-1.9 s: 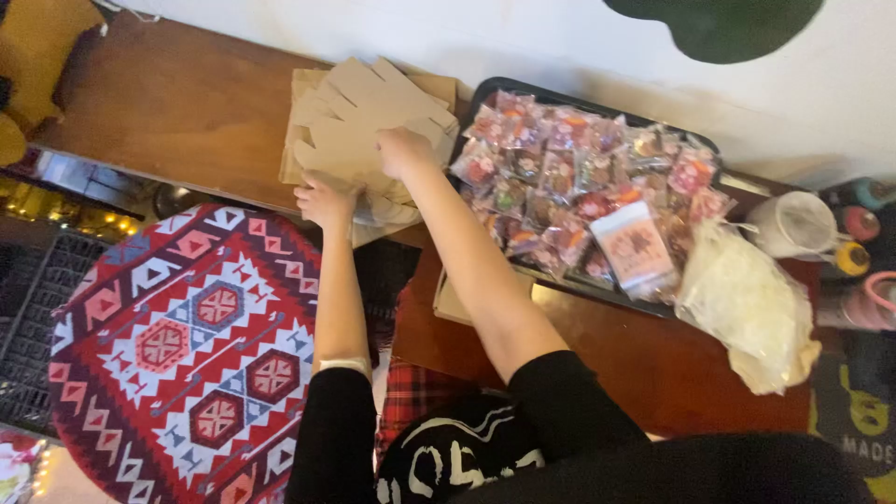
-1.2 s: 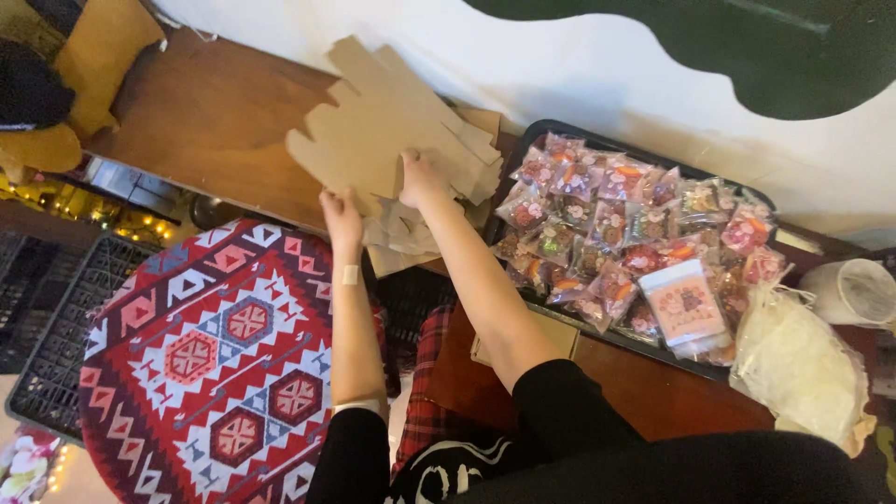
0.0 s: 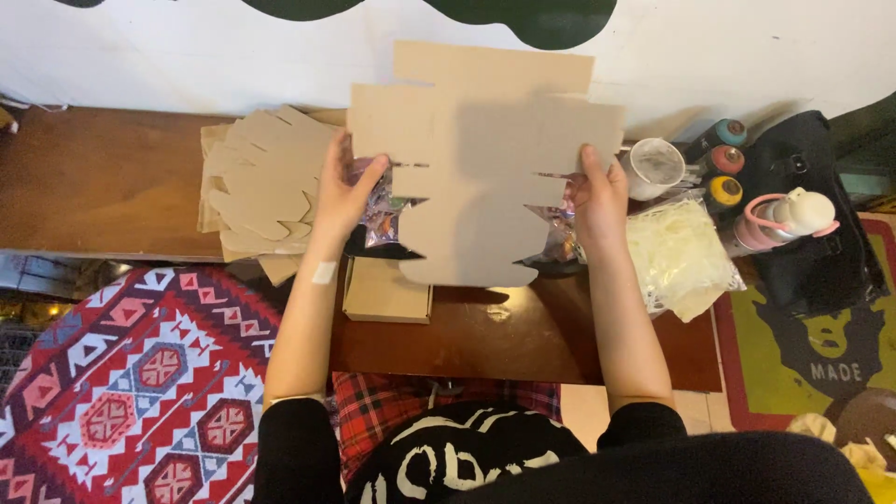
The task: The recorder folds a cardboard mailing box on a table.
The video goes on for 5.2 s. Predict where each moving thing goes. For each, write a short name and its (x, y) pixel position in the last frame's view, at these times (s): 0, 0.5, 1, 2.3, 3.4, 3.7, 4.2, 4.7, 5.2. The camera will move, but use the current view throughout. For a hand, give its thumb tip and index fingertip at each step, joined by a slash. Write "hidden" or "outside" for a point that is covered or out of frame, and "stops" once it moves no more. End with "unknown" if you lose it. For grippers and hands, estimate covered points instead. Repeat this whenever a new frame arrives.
flat die-cut cardboard box blank: (483, 161) (469, 220) (474, 223) (469, 215) (430, 160) (430, 161) (438, 167) (440, 167) (472, 179)
left hand: (377, 157)/(354, 132) (422, 209)/(427, 206) (429, 214)/(432, 216) (410, 205)/(412, 189) (368, 169)/(388, 161) (369, 170)/(383, 162) (380, 174)/(391, 164) (385, 175)/(399, 165) (415, 191)/(415, 183)
right hand: (590, 150)/(579, 157) (528, 199)/(518, 191) (526, 200)/(526, 194) (567, 220)/(543, 186) (597, 215)/(598, 212) (570, 205)/(567, 198) (588, 206)/(593, 202) (577, 203)/(578, 197) (435, 204)/(431, 182)

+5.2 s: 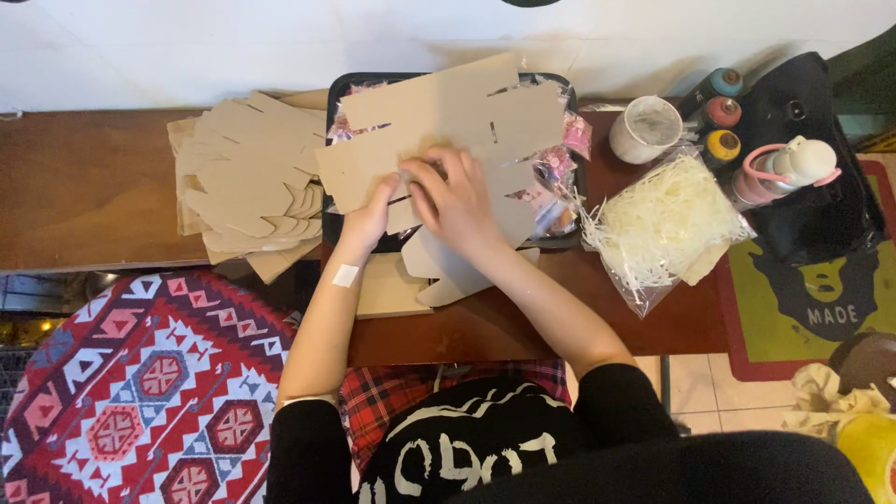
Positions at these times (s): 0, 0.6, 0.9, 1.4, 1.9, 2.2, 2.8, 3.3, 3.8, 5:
flat die-cut cardboard box blank: (451, 161) (450, 156) (448, 166) (441, 170) (457, 172) (463, 166) (493, 154) (481, 153) (475, 158) (475, 169)
left hand: (393, 178)/(393, 169) (398, 191)/(414, 190) (398, 194)/(412, 195) (391, 185)/(403, 176) (391, 193)/(390, 169) (386, 228)/(384, 175) (377, 229)/(385, 223) (394, 150)/(383, 139) (378, 144)/(380, 84) (404, 142)/(414, 126)
right hand: (413, 191)/(406, 168) (407, 207)/(402, 171) (414, 193)/(408, 166) (480, 123)/(528, 74) (528, 113)/(555, 79) (537, 109)/(555, 77) (579, 99)/(599, 75) (566, 96)/(582, 85) (580, 107)/(559, 89) (604, 97)/(553, 88)

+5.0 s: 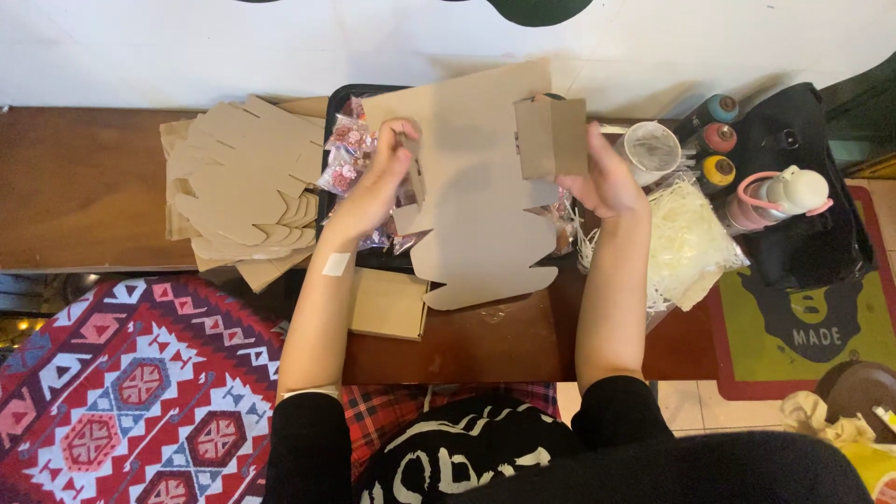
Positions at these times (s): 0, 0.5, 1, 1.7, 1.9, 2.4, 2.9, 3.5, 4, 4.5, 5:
flat die-cut cardboard box blank: (473, 179) (481, 174) (476, 174) (472, 156) (478, 162) (478, 177) (500, 201) (502, 229) (493, 213) (489, 242) (484, 237)
left hand: (405, 150)/(415, 136) (441, 159)/(414, 151) (430, 184)/(423, 140) (406, 162)/(356, 82) (407, 156)/(375, 106) (392, 149)/(394, 122) (427, 181)/(426, 127) (465, 219)/(463, 159) (424, 195)/(436, 159) (427, 200)/(434, 181) (426, 203)/(431, 190)
right hand: (599, 116)/(550, 105) (530, 167)/(538, 101) (542, 181)/(535, 109) (594, 117)/(576, 67) (567, 125)/(583, 87) (560, 141)/(568, 97) (573, 150)/(571, 100) (522, 145)/(534, 125) (556, 114)/(557, 102) (505, 133)/(525, 99) (491, 155)/(567, 74)

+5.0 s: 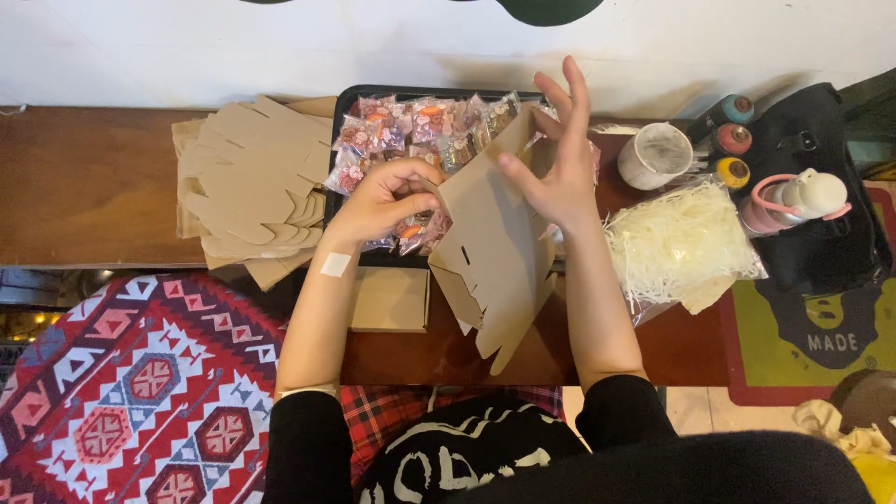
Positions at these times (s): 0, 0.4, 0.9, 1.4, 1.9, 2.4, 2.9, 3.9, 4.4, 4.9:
flat die-cut cardboard box blank: (493, 235) (487, 245) (480, 223) (485, 205) (472, 209) (446, 173) (443, 155) (463, 176) (485, 195) (471, 182)
left hand: (435, 201)/(440, 188) (435, 204)/(440, 192) (386, 146)/(399, 117) (395, 161)/(410, 158) (427, 167)/(447, 158) (410, 168)/(395, 182) (420, 170)/(425, 174) (399, 164)/(422, 140) (433, 162)/(412, 132) (418, 144)/(413, 133)
right hand: (500, 152)/(579, 70) (473, 180)/(514, 140) (498, 148)/(542, 94) (523, 132)/(552, 95) (523, 124)/(541, 112) (518, 130)/(535, 123) (478, 151)/(550, 74) (528, 146)/(537, 92) (575, 173)/(530, 125) (530, 135)/(531, 107)

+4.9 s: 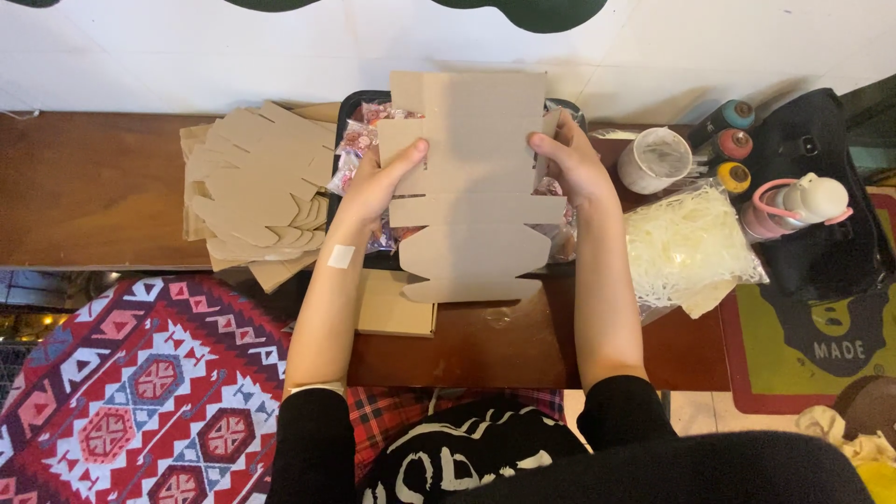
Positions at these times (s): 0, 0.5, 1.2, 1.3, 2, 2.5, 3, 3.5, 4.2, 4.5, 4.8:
flat die-cut cardboard box blank: (473, 185) (467, 185) (467, 121) (474, 116) (480, 121) (474, 118) (469, 114) (465, 122) (478, 114) (468, 122) (458, 119)
left hand: (422, 147)/(416, 137) (410, 136)/(414, 130) (389, 141)/(378, 114) (395, 153)/(396, 129) (395, 144)/(396, 111) (440, 160)/(405, 115) (385, 125)/(385, 107) (375, 117)/(383, 100) (409, 138)/(413, 139) (410, 158)/(421, 171) (416, 168)/(412, 137)
right hand: (532, 138)/(533, 111) (524, 128)/(522, 128) (546, 113)/(533, 102) (557, 107)/(541, 97) (540, 133)/(532, 117) (539, 129)/(549, 107) (553, 114)/(555, 100) (532, 143)/(522, 127) (554, 119)/(536, 120) (547, 123)/(525, 114) (538, 125)/(517, 110)

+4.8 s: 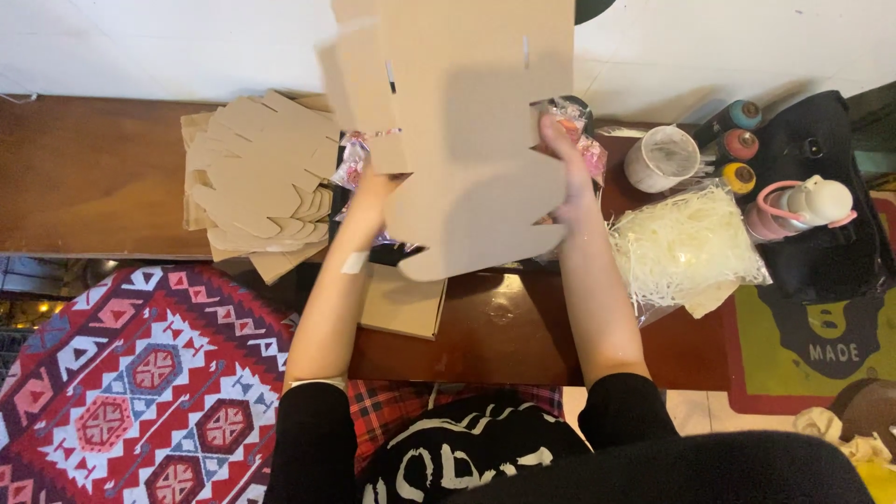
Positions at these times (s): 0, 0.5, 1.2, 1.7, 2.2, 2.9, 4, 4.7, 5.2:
flat die-cut cardboard box blank: (465, 115) (495, 92) (496, 89) (487, 91) (466, 83) (476, 95) (471, 79) (464, 94) (473, 97)
left hand: (422, 164)/(417, 132) (418, 151)/(423, 122) (418, 150)/(434, 143) (443, 166)/(448, 154) (455, 168)/(446, 151) (448, 180)/(438, 176) (399, 134)/(413, 138) (398, 143)/(432, 140) (436, 163)/(453, 150)
right hand: (545, 122)/(524, 107) (609, 101)/(553, 112) (564, 140)/(550, 128) (551, 135)/(544, 112) (525, 131)/(533, 108) (533, 188)/(524, 141) (559, 116)/(544, 108) (515, 146)/(487, 136) (518, 132)/(486, 112)

